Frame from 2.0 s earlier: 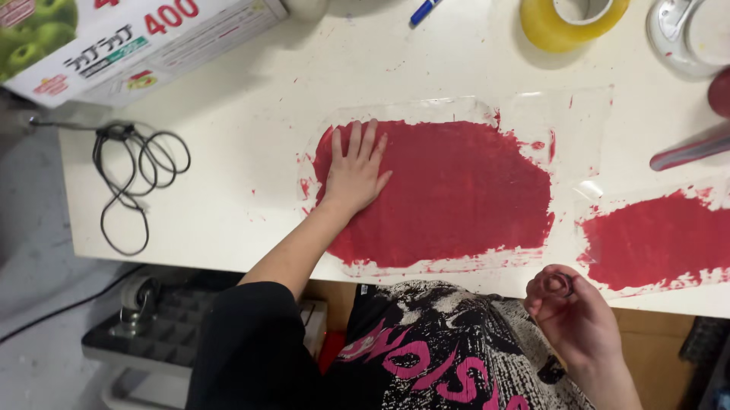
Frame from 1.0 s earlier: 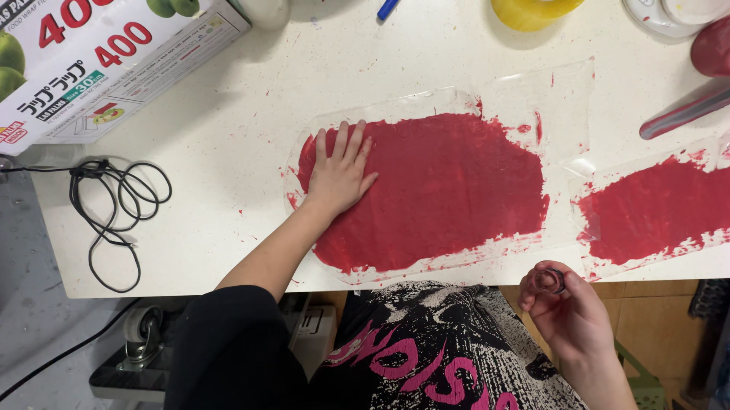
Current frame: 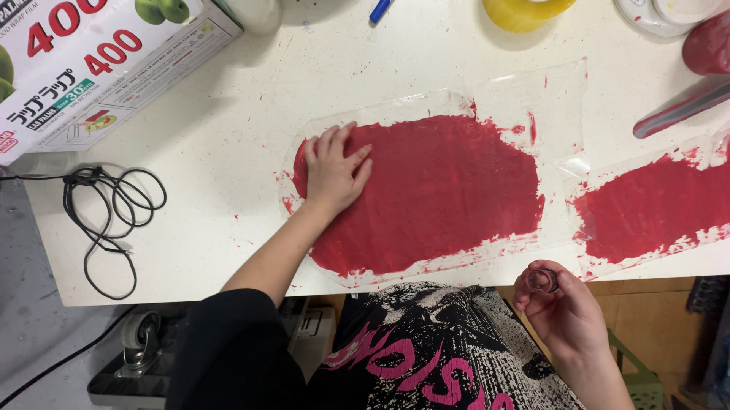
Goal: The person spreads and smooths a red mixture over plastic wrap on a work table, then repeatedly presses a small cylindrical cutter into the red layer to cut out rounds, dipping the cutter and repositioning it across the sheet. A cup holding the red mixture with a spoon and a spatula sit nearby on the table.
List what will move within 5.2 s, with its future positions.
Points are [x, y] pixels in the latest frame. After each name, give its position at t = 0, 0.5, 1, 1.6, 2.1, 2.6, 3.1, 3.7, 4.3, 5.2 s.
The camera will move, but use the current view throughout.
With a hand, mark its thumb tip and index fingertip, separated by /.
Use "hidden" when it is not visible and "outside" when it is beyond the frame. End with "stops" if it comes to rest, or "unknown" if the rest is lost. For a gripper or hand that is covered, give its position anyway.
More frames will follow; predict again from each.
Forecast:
small cylindrical metal cutter: [541, 281] [536, 285] [531, 290] [530, 288] [531, 288] [530, 288] [531, 287] [534, 287] [540, 279] [420, 179]
left hand: [369, 163]/[368, 150] [367, 153]/[362, 152] [368, 149]/[354, 130] [360, 155]/[359, 149] [363, 172]/[361, 152] [371, 176]/[366, 153] [377, 179]/[369, 153] [378, 179]/[370, 150] [381, 197]/[376, 169] [261, 195]/[239, 172]
right hand: [564, 275]/[535, 270] [561, 280]/[531, 274] [557, 285]/[529, 277] [557, 283]/[529, 276] [557, 283]/[529, 277] [556, 282]/[529, 276] [558, 282]/[530, 274] [559, 282]/[530, 275] [562, 274]/[533, 268] [423, 186]/[429, 170]

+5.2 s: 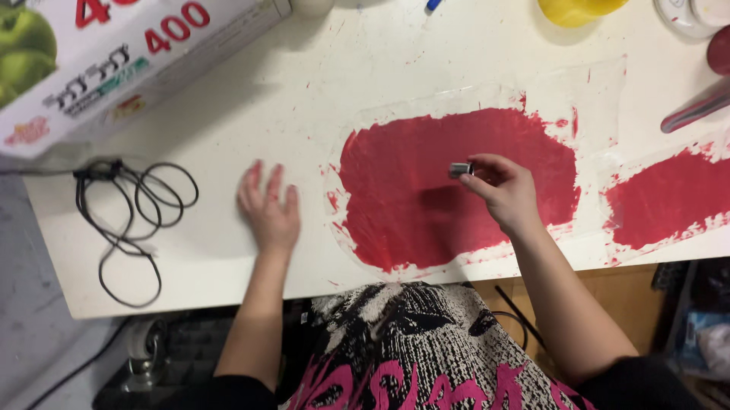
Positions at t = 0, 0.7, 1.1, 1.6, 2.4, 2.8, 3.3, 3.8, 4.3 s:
small cylindrical metal cutter: [461, 170] [468, 227] [468, 226] [466, 226] [465, 227] [440, 188] [428, 159] stops
left hand: [298, 186]/[275, 162] [407, 186]/[407, 165] [407, 186]/[407, 165] [409, 186]/[408, 165] [410, 188]/[408, 164] [341, 200]/[335, 181] [308, 204]/[302, 184] stops
right hand: [465, 177]/[469, 160] [476, 235]/[478, 220] [476, 233]/[478, 217] [475, 234]/[477, 217] [473, 235]/[476, 219] [443, 200]/[452, 179] [425, 171]/[428, 150] stops

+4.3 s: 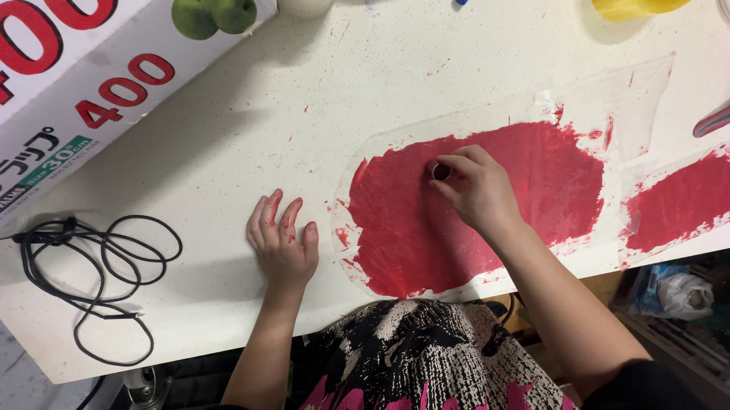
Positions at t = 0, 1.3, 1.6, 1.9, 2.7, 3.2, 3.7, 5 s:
small cylindrical metal cutter: [439, 171] [432, 162] [480, 165] [475, 174] [456, 169] [455, 169] [453, 166] [486, 167]
right hand: [436, 183]/[439, 160] [434, 174]/[437, 164] [474, 175]/[482, 154] [469, 185]/[475, 164] [453, 183]/[458, 164] [452, 181]/[458, 162] [453, 177]/[457, 164] [477, 177]/[483, 165]

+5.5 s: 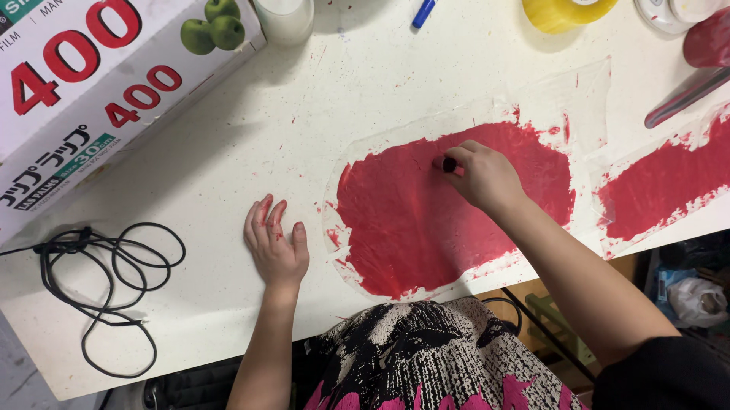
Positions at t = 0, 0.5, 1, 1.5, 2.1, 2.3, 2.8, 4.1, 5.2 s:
small cylindrical metal cutter: [447, 164] [446, 164] [438, 158] [465, 151] [462, 156] [458, 155] [458, 155] [478, 146] [465, 154]
left hand: [301, 222]/[284, 202] [302, 222]/[285, 203] [299, 216]/[282, 197] [297, 207]/[276, 188] [296, 215]/[277, 196] [297, 216]/[278, 197] [297, 215]/[277, 196] [292, 207]/[261, 190] [291, 215]/[264, 201]
right hand: [449, 174]/[448, 158] [443, 176]/[450, 164] [437, 168]/[442, 160] [455, 159]/[463, 149] [456, 168]/[461, 155] [456, 168]/[459, 157] [456, 164]/[458, 154] [473, 160]/[479, 144] [468, 166]/[467, 153]

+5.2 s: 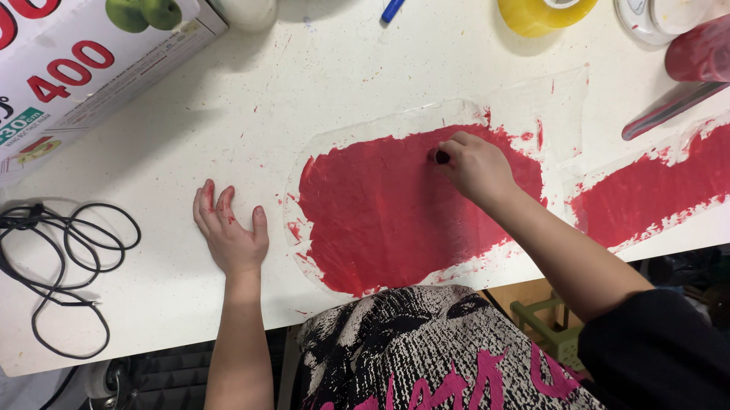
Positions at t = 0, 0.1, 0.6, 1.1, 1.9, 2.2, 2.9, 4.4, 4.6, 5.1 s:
small cylindrical metal cutter: [440, 156] [440, 156] [435, 152] [438, 148] [451, 152] [450, 152] [445, 149] [461, 153] [460, 153] [491, 154]
right hand: [444, 168]/[443, 155] [441, 168]/[444, 155] [438, 162]/[438, 151] [437, 158]/[442, 145] [449, 165]/[455, 151] [448, 163]/[453, 153] [448, 160]/[450, 151] [457, 167]/[466, 156] [460, 164]/[465, 155] [479, 166]/[485, 153]

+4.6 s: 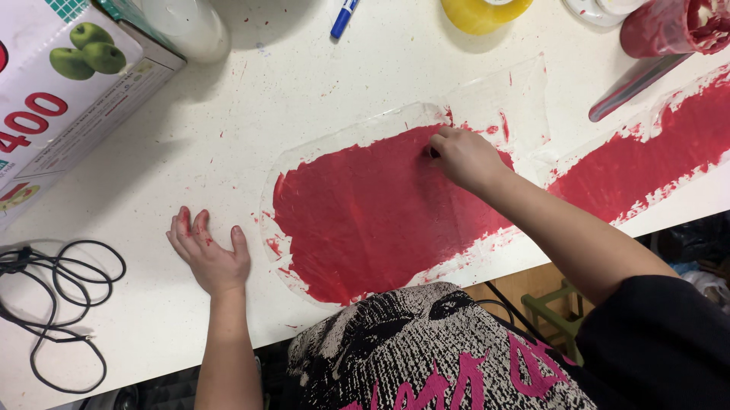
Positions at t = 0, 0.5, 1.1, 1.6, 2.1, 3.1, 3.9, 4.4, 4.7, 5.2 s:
small cylindrical metal cutter: [433, 151] [461, 149] [460, 156] [484, 180] [469, 270] [430, 304] [576, 215] [589, 199] stops
left hand: [237, 227]/[206, 214] [236, 227]/[205, 213] [236, 230]/[204, 216] [226, 225]/[190, 210] [452, 342]/[460, 314] [434, 343]/[436, 333] [591, 178]/[587, 151] [641, 19]/outside [610, 36]/[553, 26] [585, 88]/[613, 37]
right hand: [435, 162]/[439, 152] [451, 162]/[455, 148] [452, 168]/[462, 149] [501, 167]/[478, 178] [491, 270]/[465, 252] [448, 301]/[432, 289] [595, 210]/[575, 207] [607, 196]/[587, 192] [608, 191]/[588, 188] [607, 189]/[588, 187]

